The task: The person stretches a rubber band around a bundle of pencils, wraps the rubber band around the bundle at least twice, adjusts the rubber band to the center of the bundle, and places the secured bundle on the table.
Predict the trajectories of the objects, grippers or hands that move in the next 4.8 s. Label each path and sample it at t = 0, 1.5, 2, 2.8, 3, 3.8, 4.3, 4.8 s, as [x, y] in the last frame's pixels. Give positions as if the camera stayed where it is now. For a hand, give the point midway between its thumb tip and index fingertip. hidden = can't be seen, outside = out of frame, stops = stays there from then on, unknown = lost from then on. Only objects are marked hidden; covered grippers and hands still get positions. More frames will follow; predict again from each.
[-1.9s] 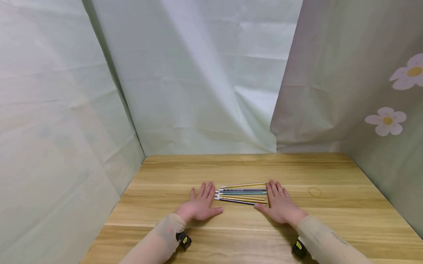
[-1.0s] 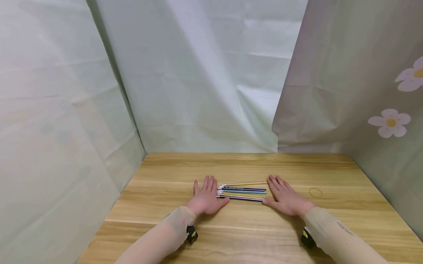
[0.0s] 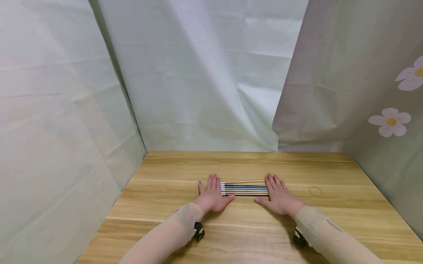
left hand: [219, 187] [217, 189] [229, 186] [234, 192] [233, 192] stops

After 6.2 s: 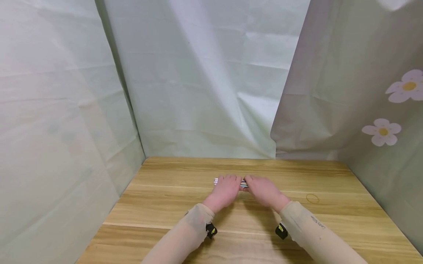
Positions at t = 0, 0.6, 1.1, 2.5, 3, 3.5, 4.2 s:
right hand: [239, 187] [246, 185] [248, 185] [244, 186] [246, 185] [246, 182] [243, 185]

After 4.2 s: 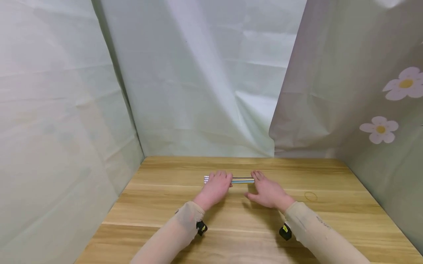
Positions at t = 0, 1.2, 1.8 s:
bundle of colored pencils: [233, 180] [222, 183] [222, 184]
left hand: [223, 185] [213, 188] [214, 189]
right hand: [242, 184] [294, 192] [308, 202]

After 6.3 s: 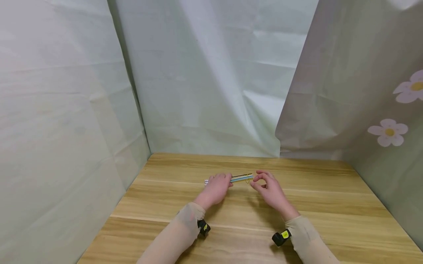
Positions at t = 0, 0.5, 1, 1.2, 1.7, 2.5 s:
bundle of colored pencils: [231, 179] [233, 175] [236, 173] [236, 174] [241, 178] [244, 174]
left hand: [224, 185] [226, 180] [228, 179] [228, 179] [234, 183] [237, 180]
right hand: [246, 182] [243, 181] [243, 178] [243, 178] [240, 182] [236, 185]

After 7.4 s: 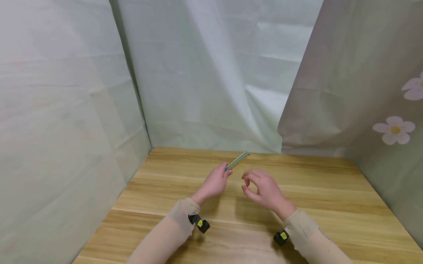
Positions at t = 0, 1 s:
yellow rubber band: [238, 172] [237, 159]
right hand: [239, 186] [237, 168]

